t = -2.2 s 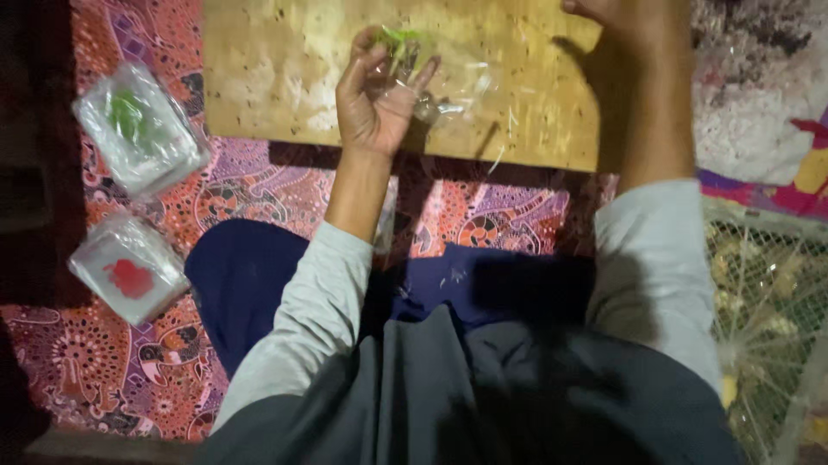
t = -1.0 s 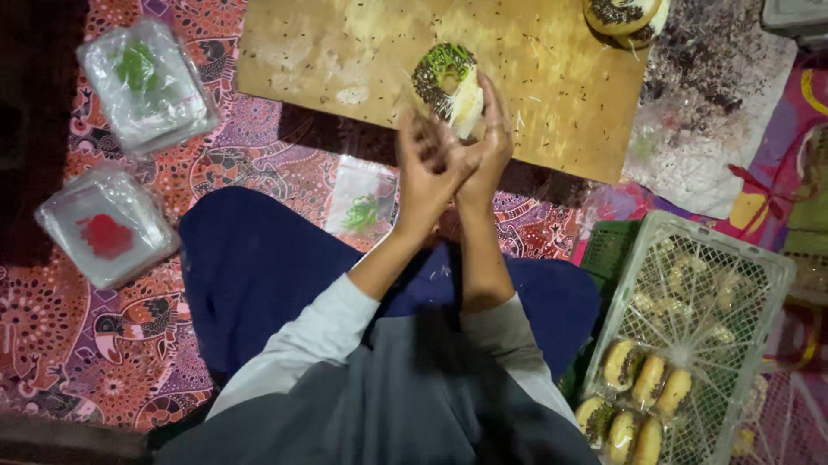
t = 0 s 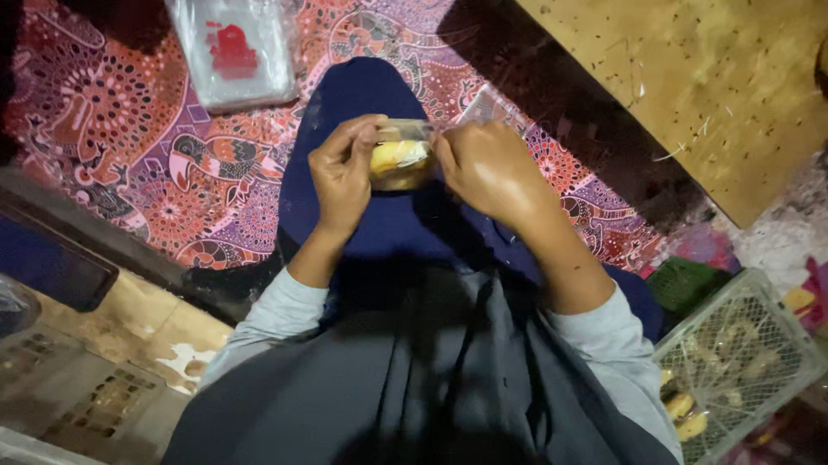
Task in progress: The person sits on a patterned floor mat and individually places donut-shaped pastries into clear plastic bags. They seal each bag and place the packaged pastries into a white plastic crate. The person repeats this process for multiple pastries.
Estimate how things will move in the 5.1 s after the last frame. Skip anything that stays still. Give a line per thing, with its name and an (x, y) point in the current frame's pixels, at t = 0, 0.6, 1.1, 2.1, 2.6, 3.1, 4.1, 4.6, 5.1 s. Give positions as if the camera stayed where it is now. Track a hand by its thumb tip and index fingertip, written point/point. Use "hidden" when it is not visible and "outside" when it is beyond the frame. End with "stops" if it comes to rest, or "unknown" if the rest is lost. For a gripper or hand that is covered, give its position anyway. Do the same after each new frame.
sprinkle and cheese donut: (399, 161) (374, 165) (376, 164) (413, 164) (419, 146) (413, 155) (406, 146) (547, 159) (548, 153)
clear plastic bag with green logo: (400, 152) (377, 157) (379, 154) (414, 157) (420, 135) (413, 145) (405, 146) (543, 157) (545, 153)
clear plastic bag with green logo: (497, 130) (497, 130) (497, 130) (497, 130) (497, 130) (497, 130) (497, 130) (497, 130) (506, 108)
left hand: (372, 128)/(382, 122) (355, 131)/(371, 124) (361, 123)/(377, 118) (383, 134)/(393, 125) (389, 139)/(395, 125) (376, 134)/(386, 122) (373, 150)/(369, 165) (503, 108)/(519, 85) (512, 114)/(521, 108)
right hand: (431, 135)/(450, 157) (410, 159)/(411, 136) (409, 145)/(404, 134) (493, 99)/(501, 62) (427, 164)/(471, 93) (493, 120)/(527, 77) (440, 148)/(448, 164) (574, 148)/(579, 141) (537, 96)/(566, 96)

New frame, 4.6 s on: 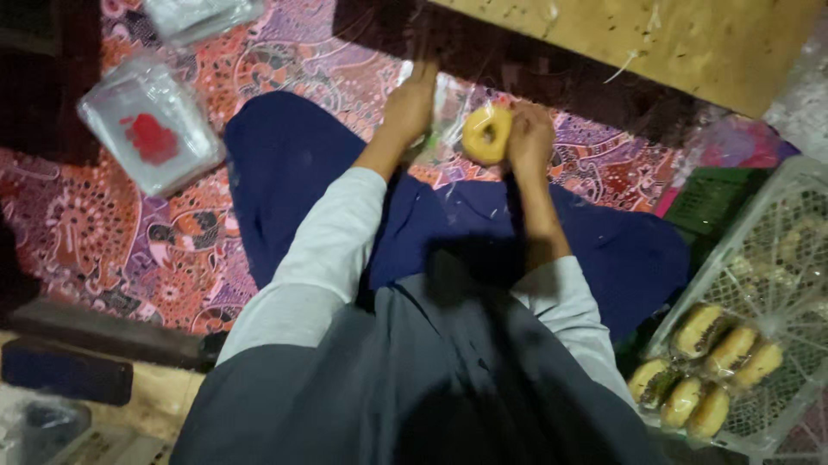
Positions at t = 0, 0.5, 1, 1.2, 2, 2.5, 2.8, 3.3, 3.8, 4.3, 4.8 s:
sprinkle and cheese donut: hidden hidden hidden hidden hidden outside outside outside (286, 203) (294, 232) (306, 208)
clear plastic bag with green logo: (430, 119) (418, 101) (445, 115) (471, 98) outside outside outside outside (293, 187) (301, 224) (305, 197)
left hand: (424, 100)/(430, 72) (425, 106)/(430, 98) (435, 99)/(432, 94) (454, 66)/(455, 59) outside outside outside (549, 78)/(547, 53) (267, 161)/(284, 150) (294, 192)/(299, 182) (241, 172)/(258, 153)
right hand: (516, 110)/(521, 101) (446, 77)/(483, 63) (469, 103)/(464, 98) (571, 110)/(609, 74) unknown

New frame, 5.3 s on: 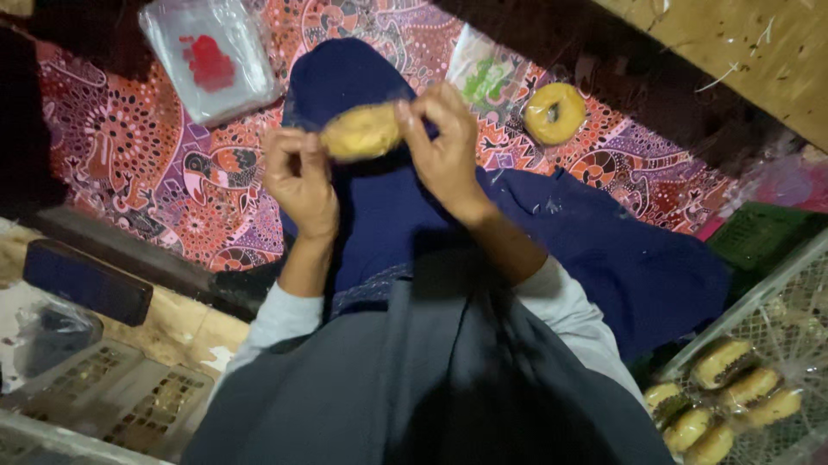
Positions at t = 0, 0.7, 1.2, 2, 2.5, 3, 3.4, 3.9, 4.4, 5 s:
sprinkle and cheese donut: (362, 133) (579, 94) stops
sprinkle and cheese donut: hidden hidden hidden hidden hidden hidden outside outside outside (385, 176)
clear plastic bag with green logo: (362, 133) (576, 94) (581, 98) stops
clear plastic bag with green logo: (484, 74) (484, 74) (496, 77) (507, 58) (640, 18) outside outside outside outside (384, 166)
left hand: (312, 137)/(317, 158) (494, 40)/(498, 30) (479, 59)/(499, 38) (466, 46)/outside (560, 71)/outside outside outside outside (604, 82)/(595, 42) (357, 134)/(366, 126)
right hand: (405, 109)/(418, 127) (602, 86)/(616, 81) (553, 42)/(565, 64) (511, 64)/(517, 51) (548, 60)/outside outside outside (644, 51)/outside (602, 34)/outside (406, 147)/(413, 132)

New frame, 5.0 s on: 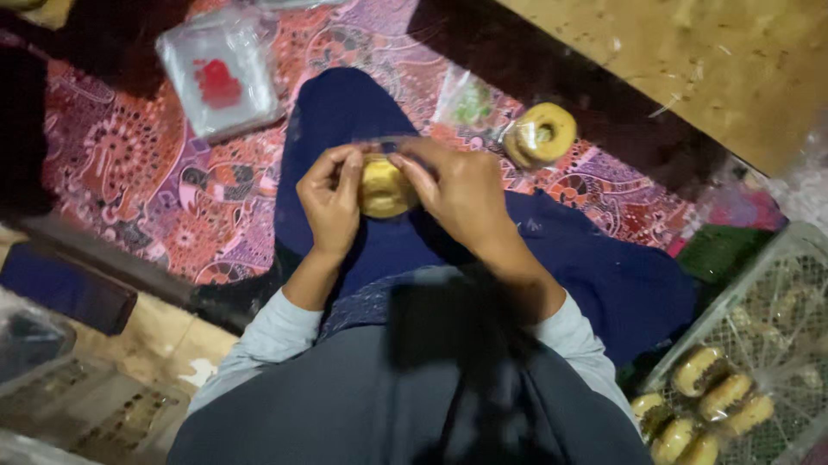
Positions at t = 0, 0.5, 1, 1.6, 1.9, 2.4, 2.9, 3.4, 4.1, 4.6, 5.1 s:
sprinkle and cheese donut: (520, 146) (520, 146) (520, 146) (520, 146) (520, 146) (520, 152) (520, 156) (620, 217) (780, 329) (761, 326) (753, 327)
sprinkle and cheese donut: (545, 132) (545, 132) (545, 132) (545, 132) (545, 132) (545, 132) (529, 145) (631, 206) (806, 351) (787, 348) (789, 348)
sprinkle and cheese donut: (384, 185) (385, 212) (393, 181) (378, 148) (386, 177) (527, 155) (535, 134) (644, 192) outside (816, 365) (825, 367)
clear plastic bag with green logo: (517, 146) (517, 146) (517, 146) (517, 146) (517, 146) (518, 152) (518, 156) (617, 216) (779, 329) (760, 326) (752, 326)
clear plastic bag with green logo: (542, 132) (542, 132) (542, 132) (542, 132) (542, 132) (542, 132) (528, 145) (629, 205) (806, 351) (787, 348) (789, 348)
clear plastic bag with green logo: (384, 174) (385, 208) (392, 171) (376, 148) (385, 177) (524, 155) (535, 134) (644, 192) outside (816, 365) (825, 367)
left hand: (357, 155)/(366, 149) (370, 177)/(373, 169) (382, 186)/(351, 158) (342, 169)/(343, 185) (355, 190)/(347, 208) (484, 147)/(480, 143) (525, 127)/(517, 113) (616, 171)/(615, 150) (673, 272)/(673, 263) (744, 316)/(764, 289) (732, 327)/(741, 300)
right hand: (402, 165)/(408, 153) (385, 172)/(371, 142) (406, 193)/(413, 153) (431, 147)/(436, 162) (421, 188)/(432, 201) (553, 148)/(551, 140) (547, 145)/(545, 137) (641, 212)/(693, 180) (811, 350)/outside (803, 352)/outside (821, 354)/outside

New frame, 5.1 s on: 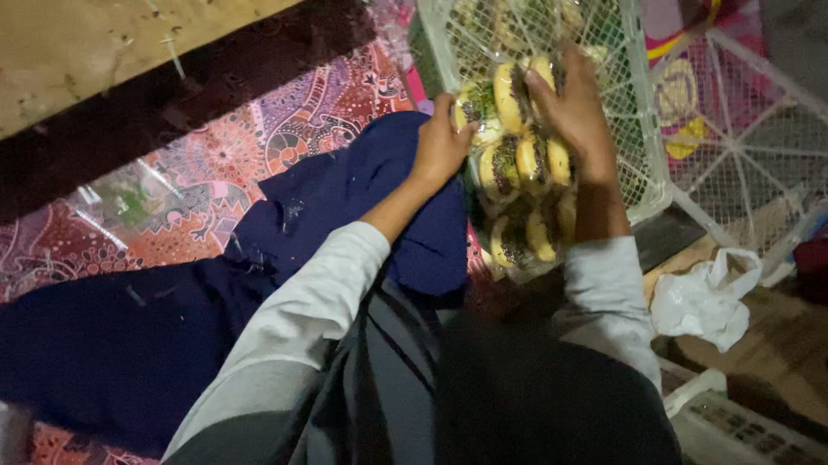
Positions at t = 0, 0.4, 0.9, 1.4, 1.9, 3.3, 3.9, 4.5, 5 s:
left hand: (475, 122)/(455, 98) (428, 138)/(413, 109) (104, 189)/(92, 180) outside outside outside outside outside outside
right hand: (520, 79)/(558, 39) (484, 117)/(478, 67) (369, 157)/(357, 109) outside outside outside outside outside outside

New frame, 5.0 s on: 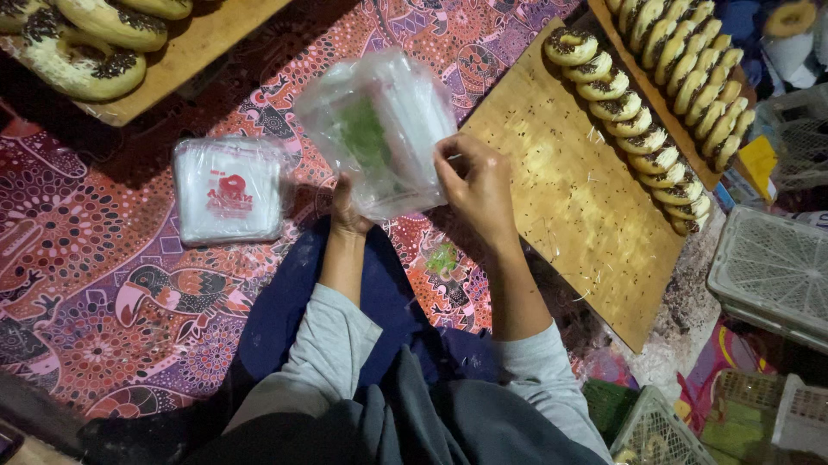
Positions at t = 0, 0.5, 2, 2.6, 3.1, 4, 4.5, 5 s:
pack of green-logo plastic bags: (378, 134) (411, 139) (466, 222) stops
thin stack of green-logo plastic bags: hidden hidden (396, 329) (370, 333) (393, 303) (364, 333) stops
left hand: (343, 177)/(371, 150) (379, 172)/(376, 148) (373, 337)/(404, 329) (377, 315)/(375, 295) (384, 311)/(381, 293) (349, 309)/(342, 278) (367, 315)/(367, 298) (360, 315)/(361, 306)
right hand: (436, 156)/(437, 151) (503, 131)/(509, 132) (453, 296)/(410, 304) (378, 351)/(379, 334) (392, 383)/(403, 342) (379, 339)/(383, 343) stops

